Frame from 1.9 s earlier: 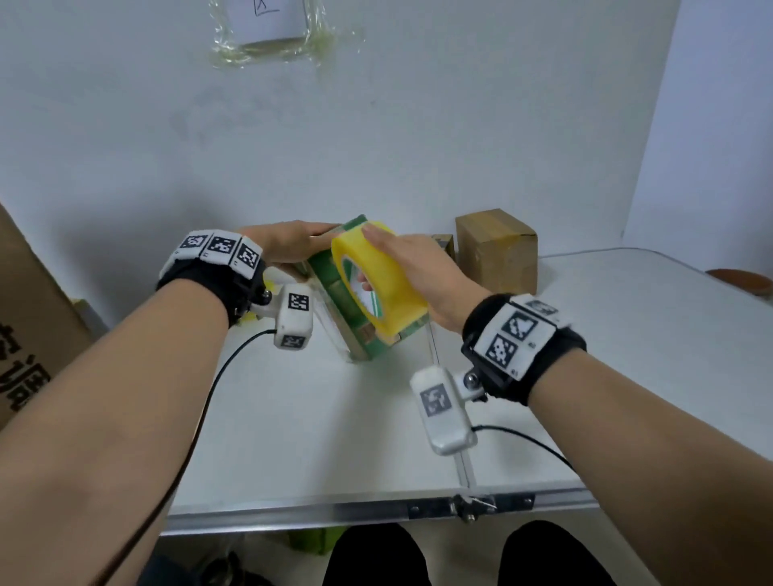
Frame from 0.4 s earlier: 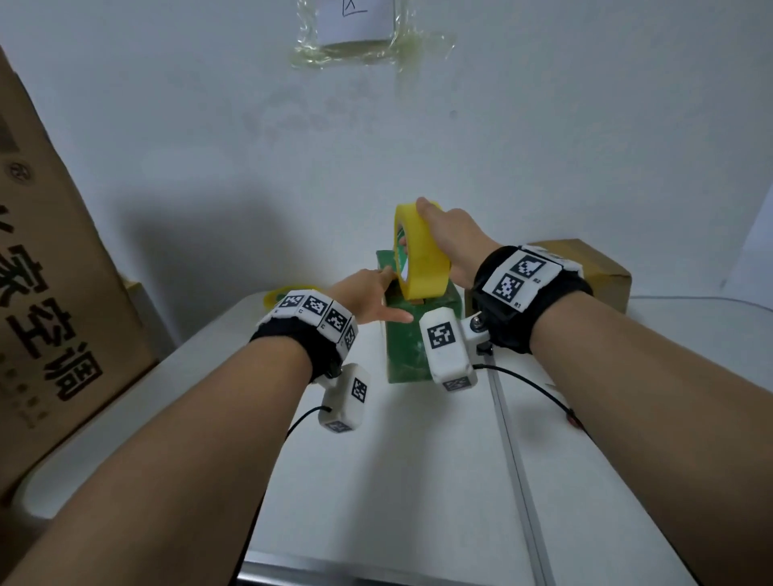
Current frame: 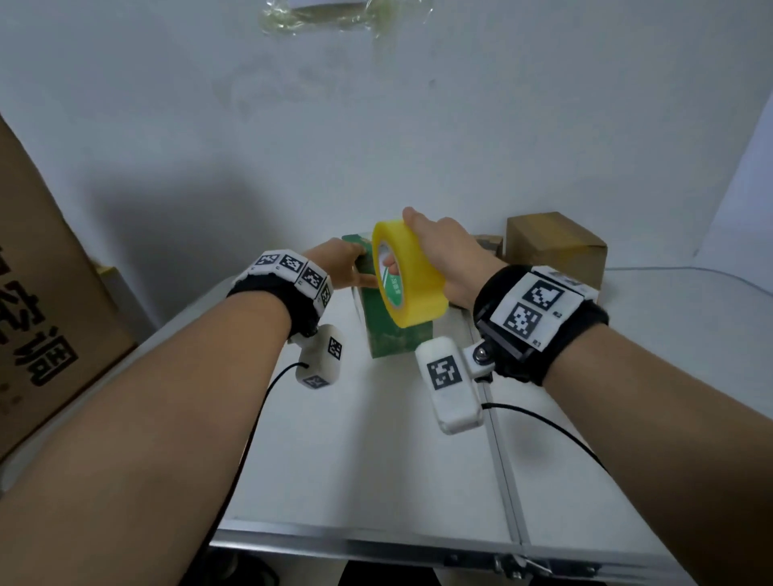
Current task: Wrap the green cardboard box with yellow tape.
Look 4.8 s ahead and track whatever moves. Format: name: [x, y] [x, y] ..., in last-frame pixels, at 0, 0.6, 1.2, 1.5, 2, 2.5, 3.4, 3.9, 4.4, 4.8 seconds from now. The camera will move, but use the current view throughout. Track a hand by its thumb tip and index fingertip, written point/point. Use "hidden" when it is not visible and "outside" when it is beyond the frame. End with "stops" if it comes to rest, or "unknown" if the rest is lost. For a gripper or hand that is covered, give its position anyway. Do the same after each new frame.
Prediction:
green cardboard box: [386, 302] [395, 285] [395, 288] stops
yellow tape roll: [407, 273] [418, 344] [413, 360] [414, 359] [412, 362] [414, 364] [420, 359] stops
left hand: [379, 280]/[359, 265] [389, 281]/[368, 253] [362, 282]/[361, 278] [396, 229]/[386, 233] [408, 259]/[405, 252] [402, 268]/[400, 251] [413, 300]/[409, 248] [392, 248]/[391, 247] [381, 239]/[378, 232] [406, 266]/[410, 253]
right hand: [406, 208]/[394, 251] [426, 292]/[414, 322] [405, 303]/[406, 330] [412, 310]/[406, 331] [402, 301]/[399, 334] [404, 303]/[404, 332] [432, 295]/[437, 318] [413, 270]/[408, 259] [422, 272]/[415, 257] [422, 276]/[411, 263]

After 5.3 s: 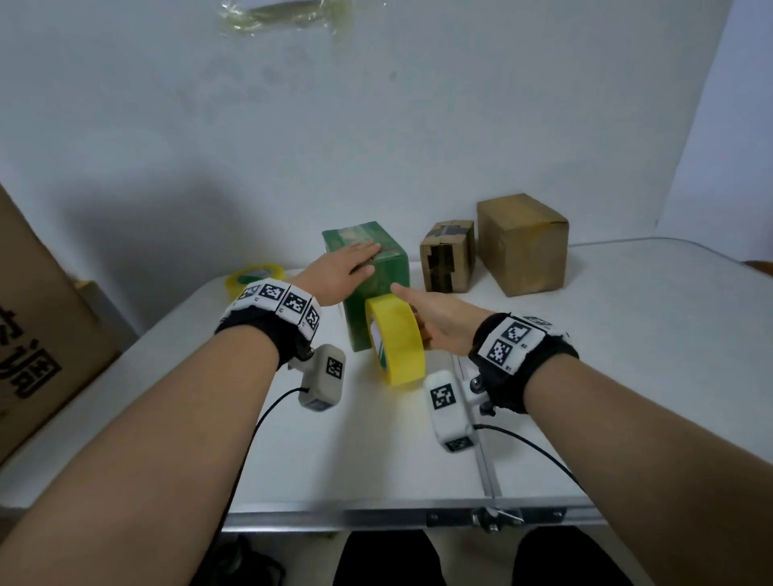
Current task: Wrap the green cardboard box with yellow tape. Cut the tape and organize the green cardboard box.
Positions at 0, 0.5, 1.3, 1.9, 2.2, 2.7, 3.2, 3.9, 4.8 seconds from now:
yellow tape roll: [395, 340] [398, 361] [397, 346] [397, 346] [397, 346] [397, 346] [397, 346] [378, 354] [372, 364]
red-handled scissors: [529, 334] [529, 334] [529, 334] [515, 343] [508, 350] [393, 237] [384, 248] [368, 255] [378, 230]
left hand: [372, 266]/[377, 243] [380, 268]/[377, 243] [384, 282]/[378, 241] [382, 282]/[376, 241] [383, 282]/[377, 241] [380, 286]/[381, 243] [337, 260]/[331, 272] [389, 306]/[389, 326] [377, 302]/[384, 330]
right hand: [390, 294]/[384, 318] [390, 321]/[387, 331] [503, 322]/[508, 315] [505, 353]/[527, 341] [515, 367]/[528, 350] [402, 262]/[389, 241] [386, 263]/[394, 260] [387, 259]/[391, 254] [385, 243]/[382, 235]

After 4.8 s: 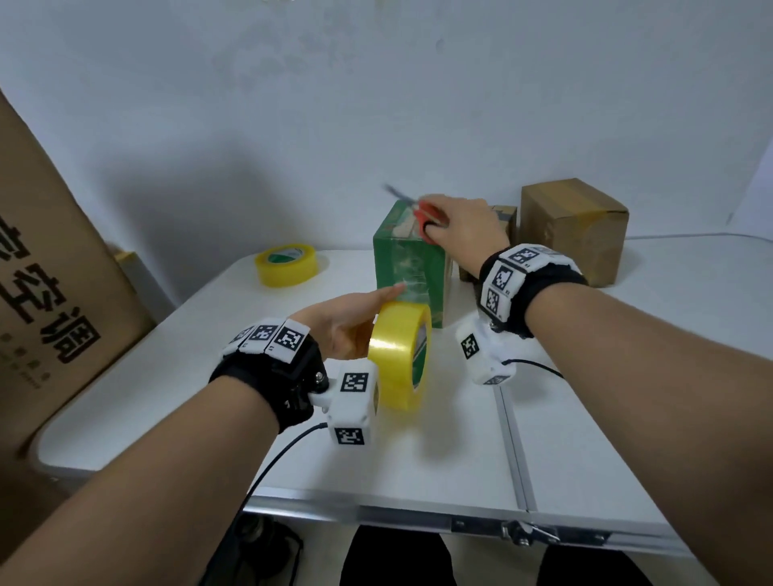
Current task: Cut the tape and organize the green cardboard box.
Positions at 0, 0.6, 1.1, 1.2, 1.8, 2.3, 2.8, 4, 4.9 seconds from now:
yellow tape roll: [400, 354] [398, 359] [399, 358] [399, 358] [397, 360] [392, 369] [297, 368] [261, 337] [261, 337]
red-handled scissors: [419, 210] [467, 300] [448, 296] [449, 296] [438, 300] [450, 323] [491, 352] hidden hidden
left hand: [410, 290]/[415, 319] [404, 308]/[402, 316] [403, 309]/[402, 316] [403, 309]/[401, 317] [401, 308]/[401, 315] [393, 303]/[392, 312] [310, 340]/[306, 329] [357, 259]/[393, 226] [391, 304]/[409, 299]
right hand: [422, 226]/[419, 217] [457, 315]/[473, 321] [438, 310]/[459, 318] [444, 309]/[456, 315] [433, 310]/[437, 312] [429, 330]/[458, 349] [483, 358]/[514, 349] [405, 290]/[405, 223] [412, 238]/[401, 229]

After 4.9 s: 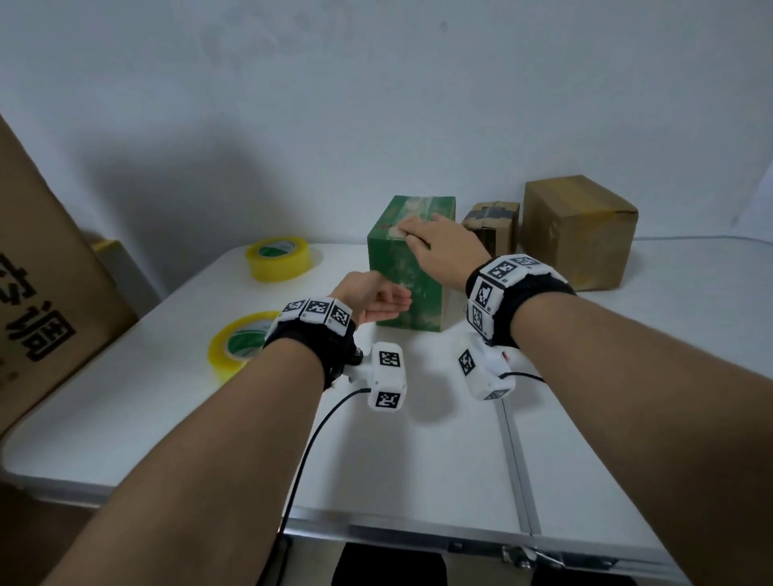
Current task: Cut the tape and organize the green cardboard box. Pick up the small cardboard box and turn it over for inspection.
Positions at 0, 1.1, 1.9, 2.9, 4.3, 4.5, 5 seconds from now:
green cardboard box: [412, 262] [408, 261] [363, 231] stops
small cardboard box with black tape: [492, 232] [492, 232] [492, 232] [482, 252] [460, 284] [461, 287] [485, 268]
left hand: [388, 305]/[407, 300] [420, 237]/[401, 212] [448, 220]/[441, 180] [433, 228]/[439, 231] [425, 246]/[443, 286] [431, 254]/[439, 291] [461, 321]/[434, 267]
right hand: [412, 235]/[400, 224] [434, 220]/[413, 194] [549, 237]/[529, 219] [534, 212]/[523, 240] [509, 257]/[507, 279] [510, 255]/[504, 281] [526, 254]/[508, 268]

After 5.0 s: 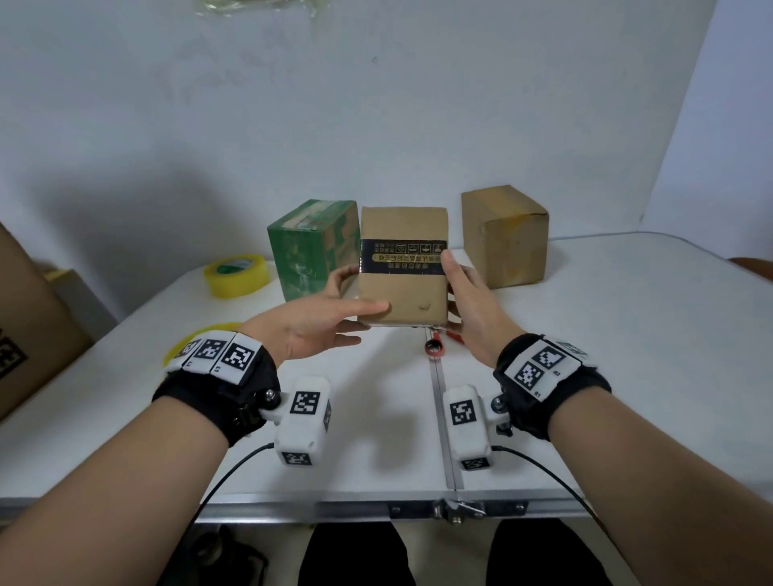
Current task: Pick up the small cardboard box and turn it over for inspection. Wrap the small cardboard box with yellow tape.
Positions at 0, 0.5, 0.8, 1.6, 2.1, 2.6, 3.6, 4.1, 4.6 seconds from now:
yellow tape roll: [199, 344] [199, 344] [199, 344] [318, 247] [363, 245] [368, 252] [406, 248] [463, 277] [473, 295]
small cardboard box with black tape: [403, 266] [377, 324] [371, 335] [380, 341] stops
left hand: [389, 313]/[369, 270] [292, 304]/[275, 281] [279, 345]/[253, 306] [344, 249]/[324, 169] [385, 250]/[371, 165] [392, 260]/[390, 177] [401, 247]/[399, 190] [438, 249]/[458, 231] [460, 267]/[458, 269]
right hand: [442, 253]/[435, 267] [376, 295]/[398, 319] [365, 313]/[385, 330] [377, 180]/[367, 180] [401, 197]/[398, 177] [410, 207]/[408, 208] [395, 234]/[392, 233] [430, 279]/[448, 269] [440, 294]/[454, 274]

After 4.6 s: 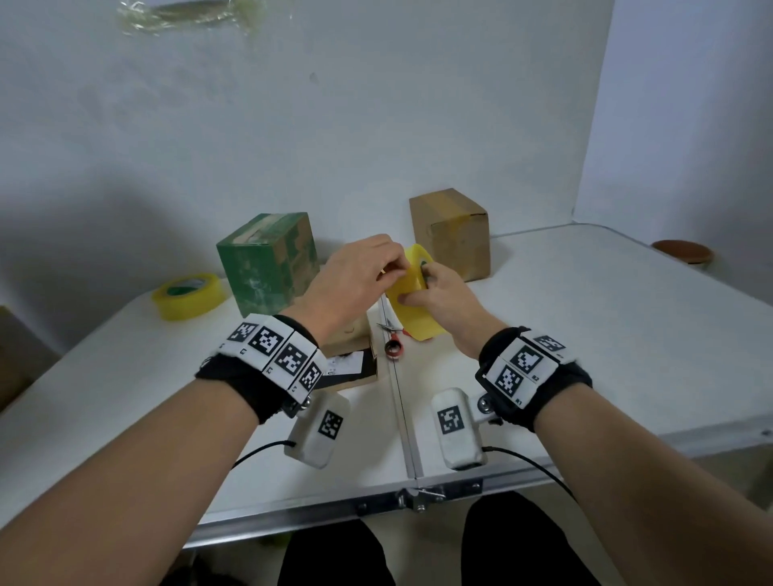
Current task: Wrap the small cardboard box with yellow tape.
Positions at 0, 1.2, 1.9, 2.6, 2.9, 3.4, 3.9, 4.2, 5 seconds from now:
yellow tape roll: [414, 294] [431, 312] [443, 306] [434, 398] [390, 393] [380, 377] [383, 344] [389, 343] [391, 345]
small cardboard box with black tape: [344, 352] [344, 352] [344, 352] [344, 352] [344, 352] [312, 339] [313, 329] stops
left hand: [404, 269]/[403, 271] [409, 285]/[417, 270] [408, 273]/[408, 279] [369, 271]/[364, 272] [325, 285]/[325, 286] [299, 300]/[302, 302] [293, 276]/[301, 278] [313, 242]/[314, 244] [295, 279]/[302, 277]
right hand: [388, 296]/[402, 276] [405, 306]/[408, 306] [413, 291]/[442, 301] [386, 319]/[405, 331] [357, 329]/[378, 336] [351, 317]/[371, 328] [361, 292]/[375, 309] [369, 291]/[381, 304] [367, 292]/[381, 300]

